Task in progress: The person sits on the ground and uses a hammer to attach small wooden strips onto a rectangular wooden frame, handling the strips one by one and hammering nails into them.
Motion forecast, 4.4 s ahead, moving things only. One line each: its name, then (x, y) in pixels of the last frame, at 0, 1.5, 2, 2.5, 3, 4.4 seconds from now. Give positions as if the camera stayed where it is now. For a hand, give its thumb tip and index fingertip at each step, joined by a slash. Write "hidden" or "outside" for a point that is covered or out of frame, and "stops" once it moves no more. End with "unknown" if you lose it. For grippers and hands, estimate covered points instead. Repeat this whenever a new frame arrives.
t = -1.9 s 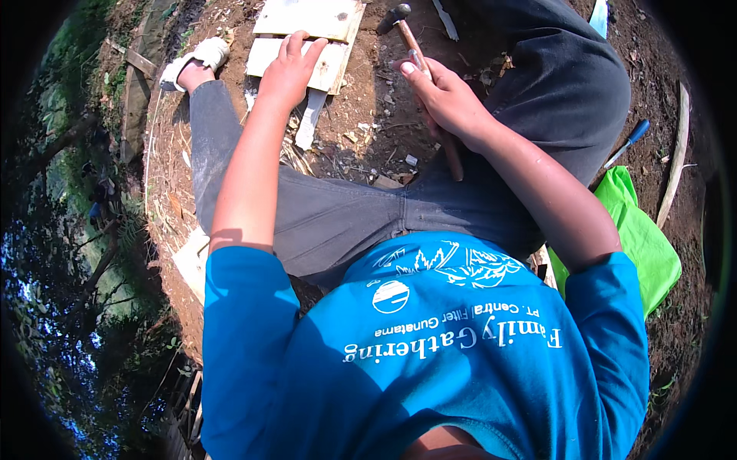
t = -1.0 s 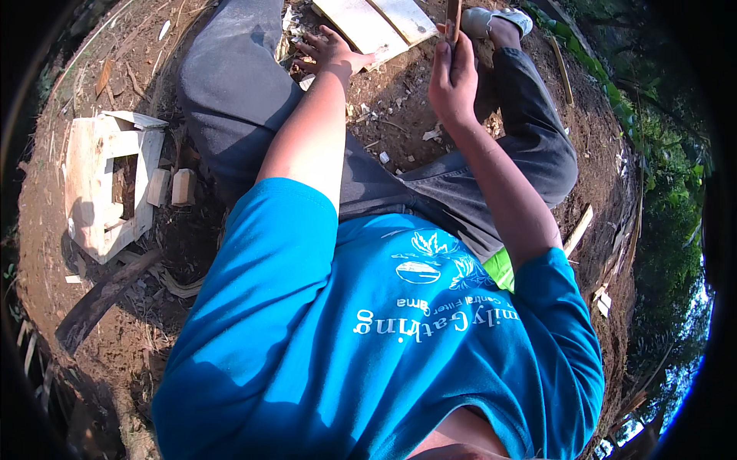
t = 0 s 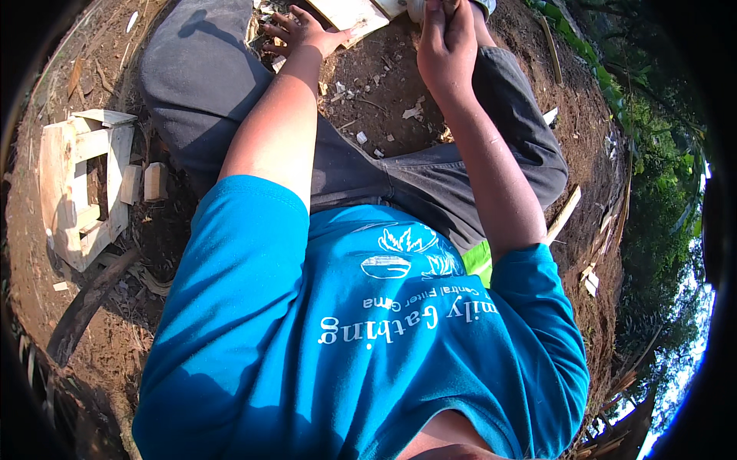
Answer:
wooden-handled hammer: (447, 6) (404, 9) outside (424, 18) (427, 13) (474, 23)
left hand: (350, 33)/(292, 3) (356, 41)/(323, 55) (353, 39)/(323, 56) (363, 41)/(325, 55) (364, 40)/(327, 57) (358, 44)/(321, 46)
right hand: (426, 3)/(432, 6) (405, 31)/(404, 30) outside (412, 32)/(416, 41) (424, 23)/(427, 42) (452, 25)/(435, 38)

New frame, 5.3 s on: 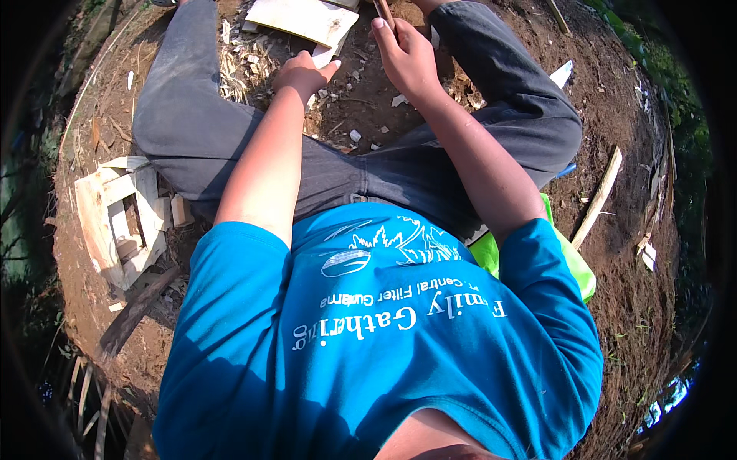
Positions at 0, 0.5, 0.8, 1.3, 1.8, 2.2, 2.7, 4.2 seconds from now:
wooden-handled hammer: (385, 16) (373, 14) (367, 13) (366, 31) (372, 34) (380, 10) outside outside
pale two-plank wooden panel with cross strips: (309, 11) (314, 14) (314, 5) (317, 3) (320, 3) (324, 6) (324, 8) (330, 13)
left hand: (335, 64)/(307, 61) (336, 65)/(325, 77) (347, 68)/(337, 78) (346, 69)/(331, 72) (349, 61)/(334, 62) (351, 63)/(339, 72) stops
right hand: (375, 23)/(378, 38) outside (366, 31)/(381, 41) (366, 41)/(382, 57) (365, 33)/(382, 47) (371, 24)/(385, 33) (384, 15)/(388, 32) (384, 13)/(386, 34)

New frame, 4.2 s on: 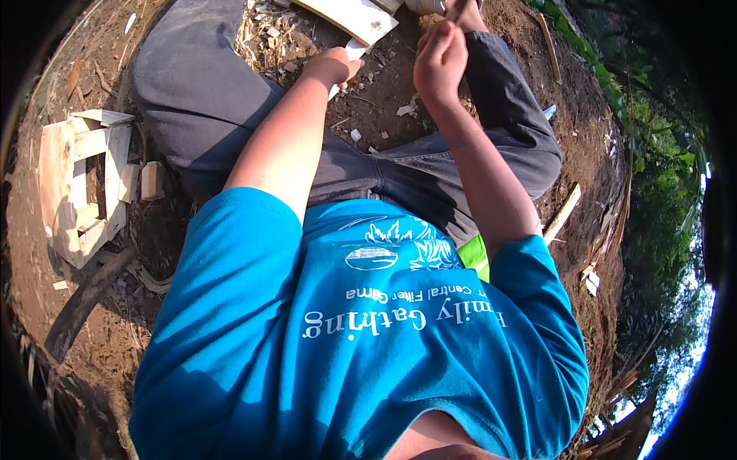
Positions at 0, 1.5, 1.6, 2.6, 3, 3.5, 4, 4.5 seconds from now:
wooden-handled hammer: (454, 14) (555, 131) (557, 132) (544, 133) (556, 147) (528, 92) (393, 58) (395, 36)
pale two-plank wooden panel with cross strips: (355, 9) outside outside outside outside outside stops
left hand: (360, 64)/(344, 71) outside/(318, 9) outside/(314, 7) (340, 57)/(310, 48) (330, 61)/(326, 19) (329, 36)/(329, 4) (338, 44)/outside (343, 46)/(297, 23)
right hand: (427, 28)/(416, 47) (601, 108)/(576, 117) (602, 110)/(577, 119) (577, 119)/(547, 117) (597, 132)/(578, 140) (534, 104)/(503, 87) (392, 74)/(400, 59) (391, 51)/(399, 37)

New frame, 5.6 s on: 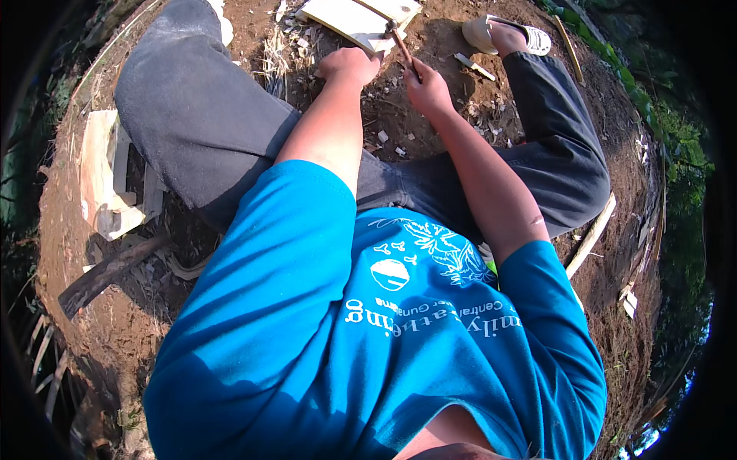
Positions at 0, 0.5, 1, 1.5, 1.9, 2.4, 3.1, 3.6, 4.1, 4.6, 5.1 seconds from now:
wooden-handled hammer: (405, 53) (408, 56) (416, 41) (437, 23) (447, 51) (456, 67) stops
pale two-plank wooden panel with cross strips: (362, 14) (357, 21) (361, 19) (373, 19) (363, 19) (360, 13) (369, 27) stops
left hand: (376, 56)/(352, 65) (383, 54)/(357, 61) (382, 59)/(357, 65) (384, 59)/(363, 65) (380, 70)/(348, 57) (354, 36)/(317, 37) outside/(298, 15) (316, 10)/(307, 21) (314, 8)/(304, 21) (325, 59)/(310, 24) (330, 60)/(309, 37)
right hand: (406, 73)/(409, 62) (404, 73)/(408, 60) (415, 61)/(422, 50) (435, 41)/(445, 31) (442, 66)/(446, 60) (394, 48)/(389, 62) (422, 56)/(419, 63) (398, 49)/(409, 47) (401, 49)/(404, 49) (380, 58)/(413, 44) (387, 70)/(421, 46)

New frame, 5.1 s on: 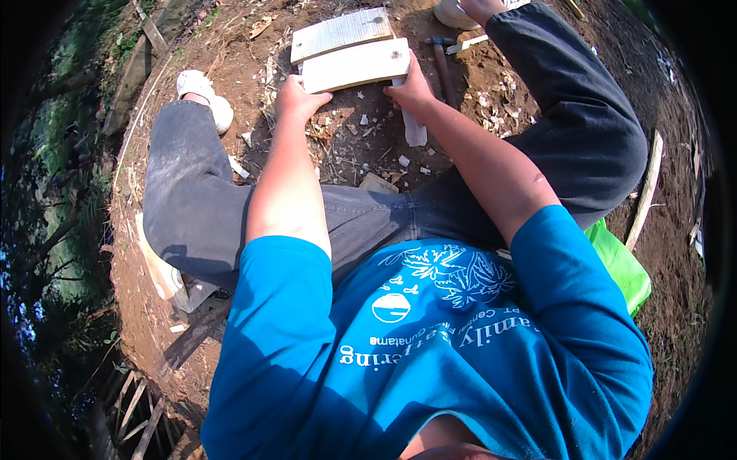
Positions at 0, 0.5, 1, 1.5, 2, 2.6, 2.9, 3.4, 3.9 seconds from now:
pale two-plank wooden panel with cross strips: (349, 49) (347, 52) (345, 50) (343, 51) (345, 52) (345, 48) (344, 45) (336, 31) (326, 73)
left hand: (330, 98)/(301, 83) (329, 103)/(300, 88) (326, 101)/(297, 87) (312, 83)/(301, 87) (308, 84)/(305, 87) (309, 84)/(309, 85) (303, 80)/(306, 82) (318, 58)/(325, 57) (374, 98)/(376, 111)
right hand: (386, 89)/(409, 50) (379, 85)/(402, 53) (381, 84)/(404, 54) (376, 79)/(396, 51) (378, 80)/(399, 53) (382, 57)/(391, 49) (384, 49)/(391, 45) (354, 65)/(362, 77) (365, 85)/(378, 93)

